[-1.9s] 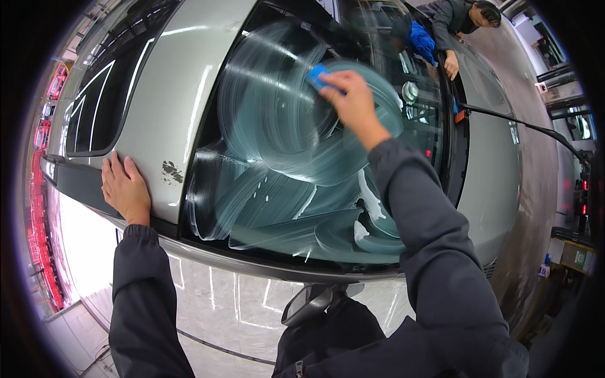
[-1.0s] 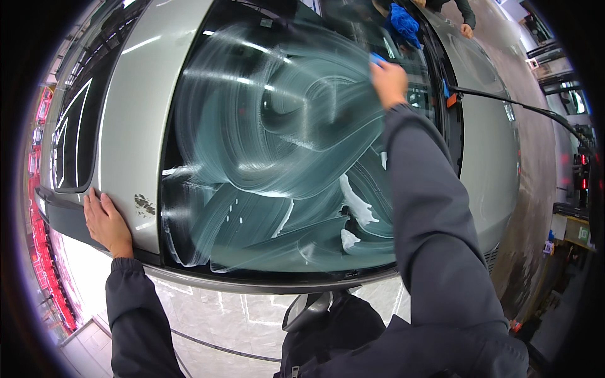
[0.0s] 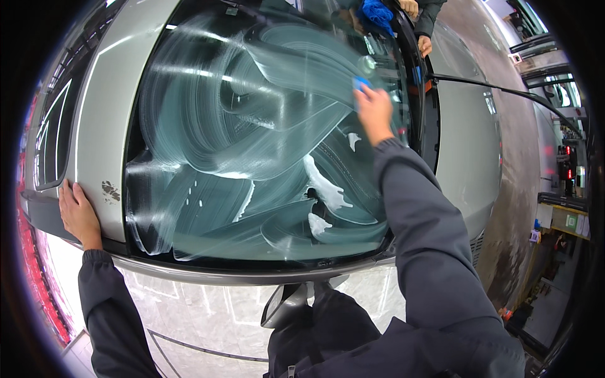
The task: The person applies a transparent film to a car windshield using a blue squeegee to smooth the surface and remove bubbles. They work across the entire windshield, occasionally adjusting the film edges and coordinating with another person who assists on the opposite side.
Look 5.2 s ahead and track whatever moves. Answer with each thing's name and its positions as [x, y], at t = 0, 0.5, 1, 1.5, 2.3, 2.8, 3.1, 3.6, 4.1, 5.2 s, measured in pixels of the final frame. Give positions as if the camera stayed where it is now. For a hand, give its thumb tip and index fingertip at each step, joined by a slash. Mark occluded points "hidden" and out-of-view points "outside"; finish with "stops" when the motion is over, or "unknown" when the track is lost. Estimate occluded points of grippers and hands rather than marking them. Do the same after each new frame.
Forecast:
small blue sponge applicator block: [361, 88] [375, 197] [288, 101] [383, 208] [367, 170] [344, 204] [356, 173] [358, 206] [357, 175] [312, 199]
right hand: [357, 93]/[362, 88] [371, 200]/[378, 193] [284, 120]/[291, 102] [379, 209]/[386, 204] [362, 173]/[369, 165] [337, 218]/[344, 204] [351, 182]/[358, 169] [351, 212]/[361, 200] [351, 182]/[359, 171] [317, 213]/[315, 201]

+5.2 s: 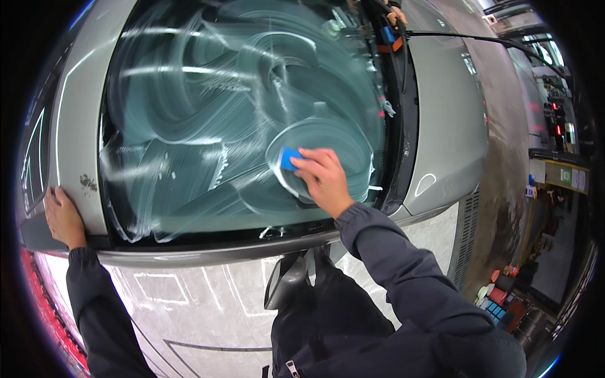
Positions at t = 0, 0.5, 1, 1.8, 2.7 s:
small blue sponge applicator block: [292, 160] [327, 207] [326, 88] [375, 169] [385, 102]
left hand: [56, 188]/[46, 187] [57, 189]/[47, 189] [57, 188]/[47, 187] [49, 191]/[42, 190] [45, 205]/[40, 202]
right hand: [300, 174]/[295, 160] [334, 215]/[332, 208] [327, 100]/[329, 87] [371, 180]/[378, 172] [383, 99]/[387, 98]

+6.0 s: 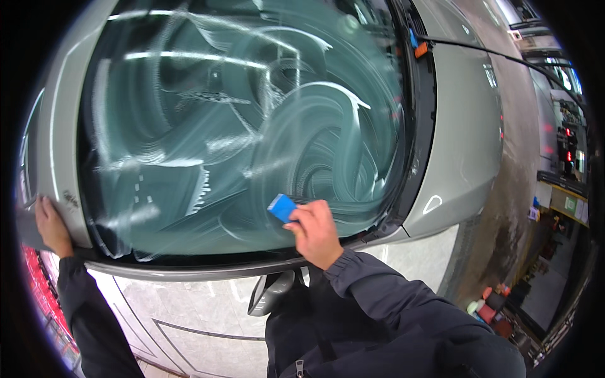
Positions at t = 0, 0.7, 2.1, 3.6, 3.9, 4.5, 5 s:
small blue sponge applicator block: [283, 208] [361, 101] [374, 36] [167, 193] [104, 71] outside [398, 65]
left hand: [44, 199]/[38, 195] [51, 190]/[42, 189] [52, 207]/[43, 201] [58, 197]/[45, 194] [56, 195]/[44, 194] [53, 200]/[44, 195] [45, 209]/[38, 203]
right hand: [292, 224]/[296, 216] [359, 104]/[365, 106] [367, 29]/[372, 34] [183, 175]/[169, 164] [119, 76]/[117, 67] outside [395, 56]/[401, 61]

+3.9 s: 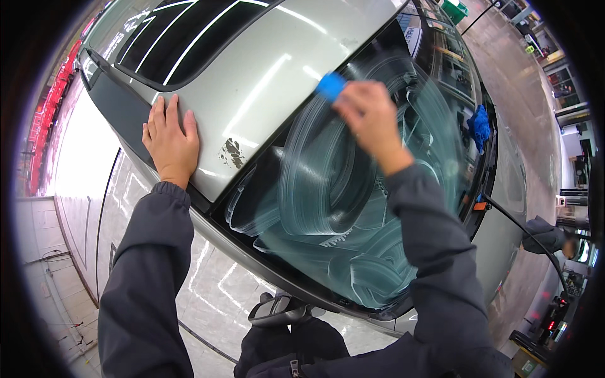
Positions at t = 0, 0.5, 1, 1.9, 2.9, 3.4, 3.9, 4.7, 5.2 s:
small blue sponge applicator block: [331, 87] [406, 57] [460, 209] [466, 196] [435, 86] [382, 31] [361, 32] [443, 232] [373, 72]
left hand: [187, 114]/[172, 96] [176, 112]/[166, 94] [158, 107]/[151, 91] [149, 108]/[142, 93] [165, 107]/[156, 92] [175, 112]/[164, 95] [176, 109]/[165, 93] [174, 109]/[163, 93] [182, 109]/[169, 93]
right hand: [340, 108]/[345, 100] [407, 65]/[412, 68] [462, 202]/[463, 207] [465, 191]/[469, 194] [432, 90]/[435, 97] [385, 38]/[390, 43] [361, 41]/[369, 49] [447, 229]/[444, 233] [371, 81]/[375, 87]

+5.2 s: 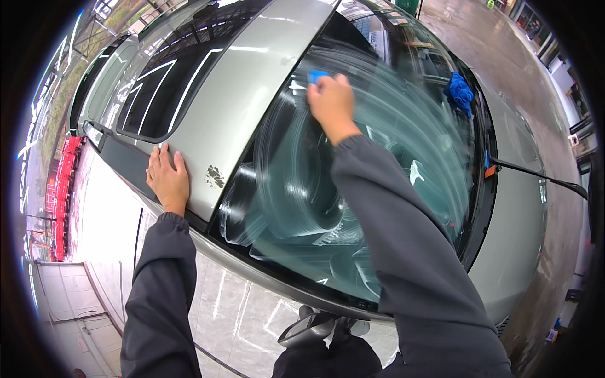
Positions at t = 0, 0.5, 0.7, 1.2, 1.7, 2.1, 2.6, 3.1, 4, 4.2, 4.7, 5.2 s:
small blue sponge applicator block: [319, 78] [459, 238] [426, 160] [414, 169] [345, 162] [412, 232] [421, 291] stops
left hand: [176, 155]/[164, 145] [167, 152]/[157, 142] [171, 151]/[159, 141] [169, 149]/[158, 139] [173, 148]/[161, 139] [165, 135]/[157, 127] outside outside outside outside outside outside
right hand: [319, 87]/[326, 90] [460, 228]/[460, 233] [422, 169]/[421, 173] [406, 178]/[409, 180] [340, 177]/[347, 177] [405, 236]/[408, 239] [418, 290]/[418, 294] stops

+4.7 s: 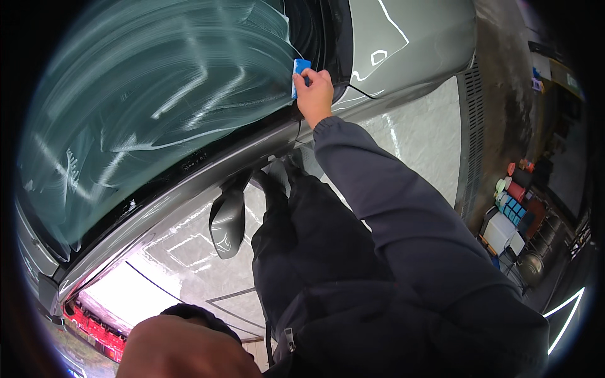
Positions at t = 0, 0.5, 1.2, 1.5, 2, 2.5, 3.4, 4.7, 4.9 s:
small blue sponge applicator block: [301, 74] [302, 72] [303, 70] [304, 72] [302, 72] [302, 70] outside [292, 88] [253, 111]
right hand: [294, 77]/[301, 80] [296, 74]/[303, 77] [297, 74]/[304, 78] [298, 75]/[305, 78] [296, 74]/[303, 77] [296, 75]/[303, 77] [299, 5]/outside [287, 94]/[293, 88] [248, 117]/[255, 111]

